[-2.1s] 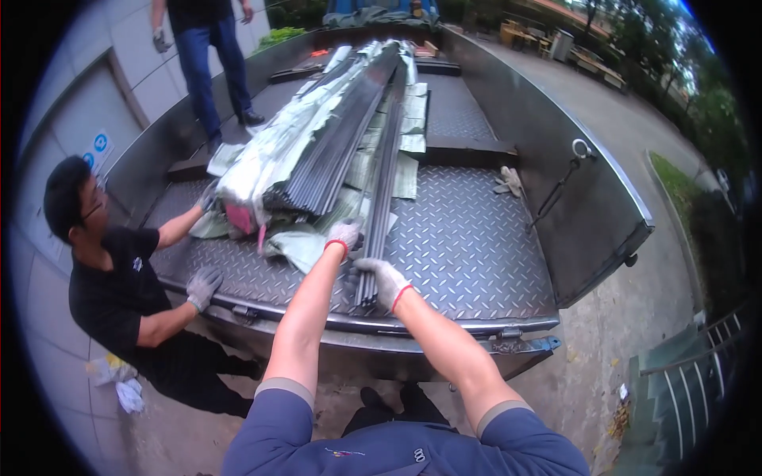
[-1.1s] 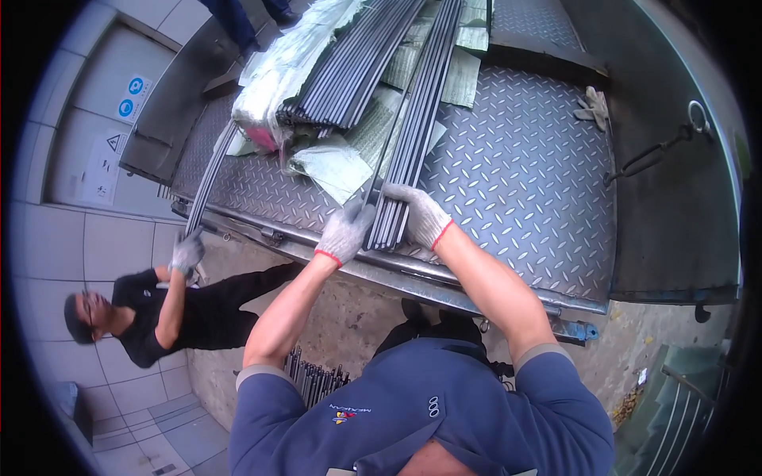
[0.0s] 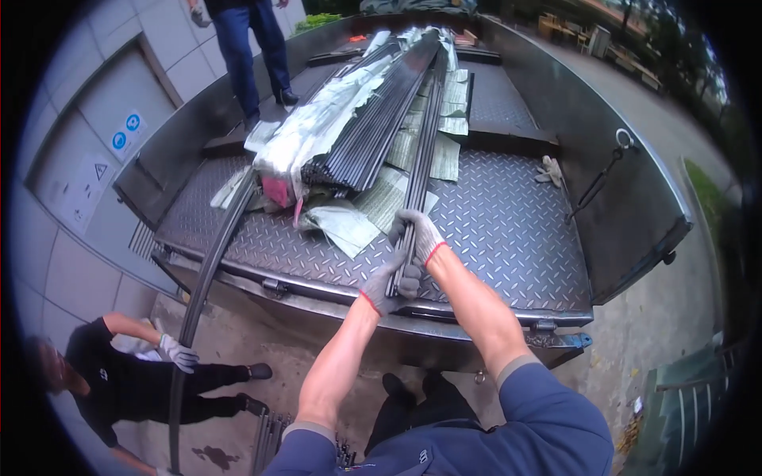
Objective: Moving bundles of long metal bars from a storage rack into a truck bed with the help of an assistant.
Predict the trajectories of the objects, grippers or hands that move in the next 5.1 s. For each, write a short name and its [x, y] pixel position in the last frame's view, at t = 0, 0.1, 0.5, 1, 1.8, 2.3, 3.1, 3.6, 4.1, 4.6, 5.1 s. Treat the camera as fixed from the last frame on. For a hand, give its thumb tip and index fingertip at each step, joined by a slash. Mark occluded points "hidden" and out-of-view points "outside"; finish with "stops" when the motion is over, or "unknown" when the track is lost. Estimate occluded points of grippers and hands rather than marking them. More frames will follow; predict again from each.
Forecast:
bundle of long metal bars: [424, 155] [411, 165] [403, 239] [401, 359] [365, 440] [360, 427] outside [321, 466] outside outside outside
left hand: [401, 250]/[415, 262] [388, 280]/[404, 291] [354, 449]/[375, 449] outside outside outside outside outside outside outside outside
right hand: [400, 209]/[402, 220] [390, 233]/[390, 246] [372, 345]/[361, 347] [372, 367]/[383, 376] [414, 383]/[367, 379] [399, 318]/[377, 317] [333, 458]/[309, 448] [366, 338]/[335, 339] [363, 369]/[342, 362] [363, 352]/[342, 346] [347, 432]/[327, 422]

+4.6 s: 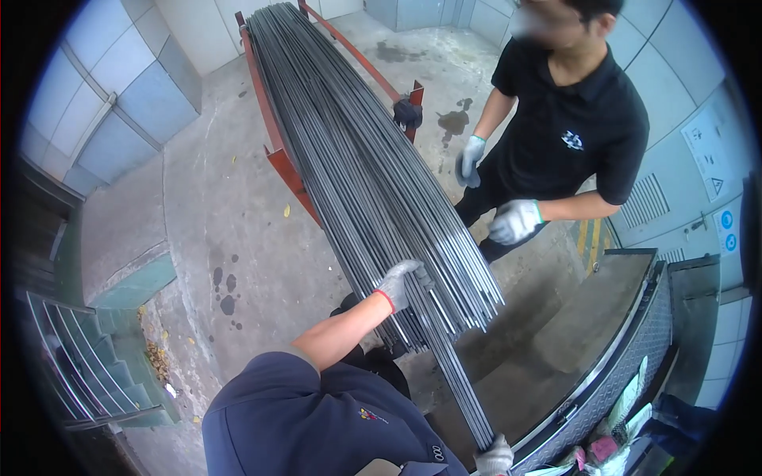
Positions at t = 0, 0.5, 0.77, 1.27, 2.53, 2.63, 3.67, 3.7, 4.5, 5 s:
bundle of long metal bars: [418, 295] [393, 255] [375, 223] [349, 180] hidden hidden hidden hidden hidden hidden
left hand: [417, 264]/[418, 269] [430, 299]/[436, 308] [387, 215]/[390, 219] [370, 188]/[376, 193] [401, 249]/[415, 234] [403, 270]/[420, 260] outside outside outside outside
right hand: [476, 448]/[493, 436] [439, 390]/[457, 372] [434, 393]/[453, 374] [403, 334]/[422, 318] [406, 360]/[417, 369] [396, 388]/[405, 398] outside outside outside outside

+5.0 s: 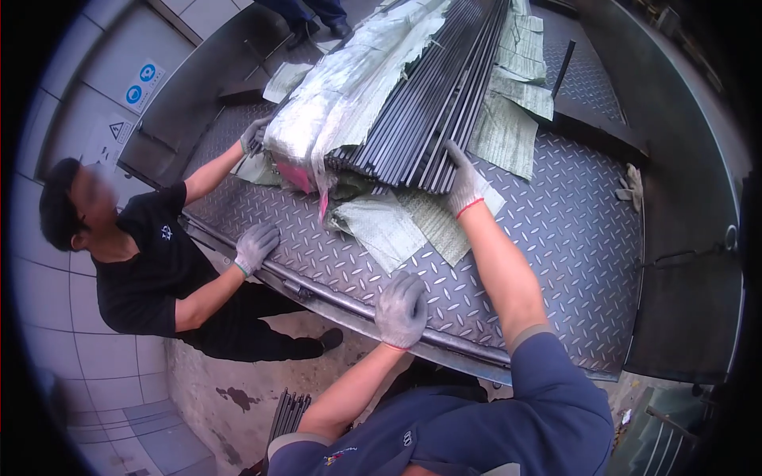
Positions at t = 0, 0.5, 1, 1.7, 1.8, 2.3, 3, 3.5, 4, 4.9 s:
bundle of long metal bars: [476, 77] [493, 74] [492, 69] [506, 183] [510, 193] [505, 237] [388, 443] [367, 423] [344, 445] [321, 460]
left hand: [419, 295]/[421, 286] [421, 294]/[425, 283] [419, 290]/[422, 284] [474, 296]/[462, 280] [470, 312]/[458, 308] [454, 355]/[447, 345] outside/[374, 463] [354, 473]/[346, 460] outside/[324, 469] outside
right hand: [448, 143]/[432, 142] [462, 140]/[434, 144] [437, 141]/[446, 154] [397, 374]/[394, 380] [388, 390]/[384, 394] [382, 419]/[378, 415] [418, 398]/[378, 407] [425, 334]/[402, 332] [406, 368]/[389, 356] [406, 367]/[381, 350]

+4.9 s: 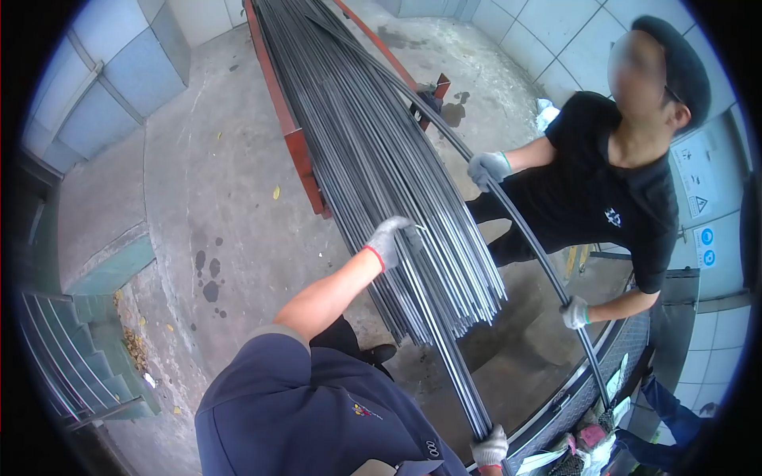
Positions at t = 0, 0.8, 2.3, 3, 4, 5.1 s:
bundle of long metal bars: [419, 274] [414, 249] [347, 138] hidden hidden hidden
left hand: [409, 220]/[409, 224] [407, 206]/[413, 215] [357, 140]/[340, 140] [390, 168]/[392, 144] [454, 414]/[469, 405] [512, 462]/[521, 463]
right hand: [471, 439]/[492, 428] [472, 419]/[490, 410] [416, 307]/[433, 296] [467, 243]/[481, 242] outside outside

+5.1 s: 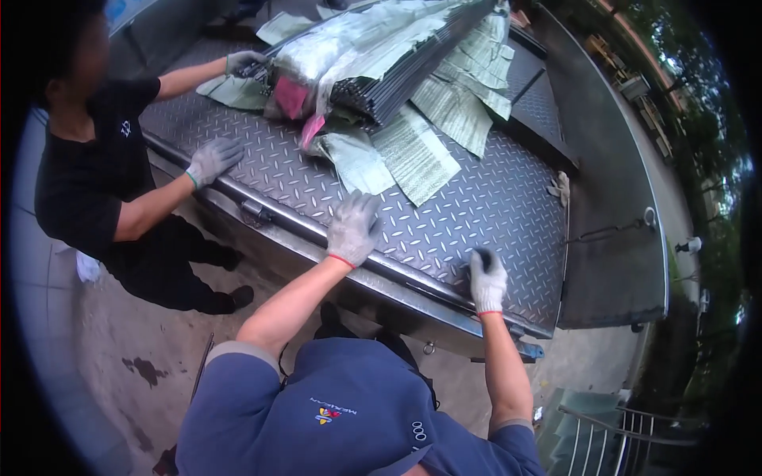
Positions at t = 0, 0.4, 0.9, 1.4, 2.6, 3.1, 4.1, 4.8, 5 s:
bundle of long metal bars: hidden hidden [418, 78] [460, 94] [475, 79] [489, 108] [459, 154] [414, 239] [393, 263]
left hand: [379, 217]/[377, 199] [378, 220]/[379, 204] [364, 221]/[367, 206] [363, 220]/[367, 207] [360, 220]/[365, 208] [363, 217]/[365, 211] [414, 220]/[391, 199] [357, 350]/[340, 329] [336, 400]/[311, 379]
right hand: [474, 254]/[478, 251] [405, 121]/[389, 126] [377, 110]/[364, 114] [433, 123]/[414, 128] [431, 113]/[427, 118] [439, 163]/[440, 170] [353, 288]/[345, 288] [347, 409]/[341, 385] [402, 357]/[398, 338]

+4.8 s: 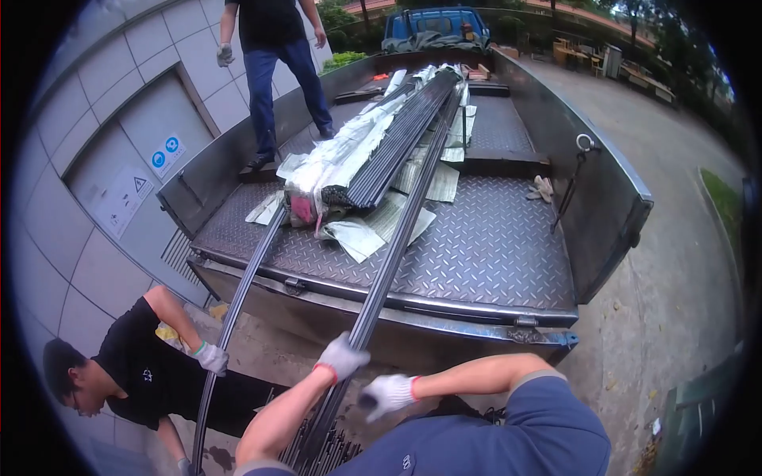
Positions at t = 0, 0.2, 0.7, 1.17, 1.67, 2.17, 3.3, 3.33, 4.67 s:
bundle of long metal bars: [391, 264] [376, 282] [367, 365] [381, 355] [366, 364] [336, 450] [307, 462] [307, 462] outside
left hand: [365, 356]/[355, 346] [346, 395]/[332, 385] [359, 420]/[350, 407] [371, 410]/[367, 396] [355, 408]/[352, 398] outside/[328, 463] outside outside outside
right hand: [366, 416]/[365, 400] [400, 356]/[387, 333] [391, 294]/[382, 295] [406, 293]/[391, 288] [400, 296]/[383, 290] [372, 386]/[358, 378] [352, 364]/[334, 362] [352, 365]/[335, 362] [333, 441]/[321, 425]

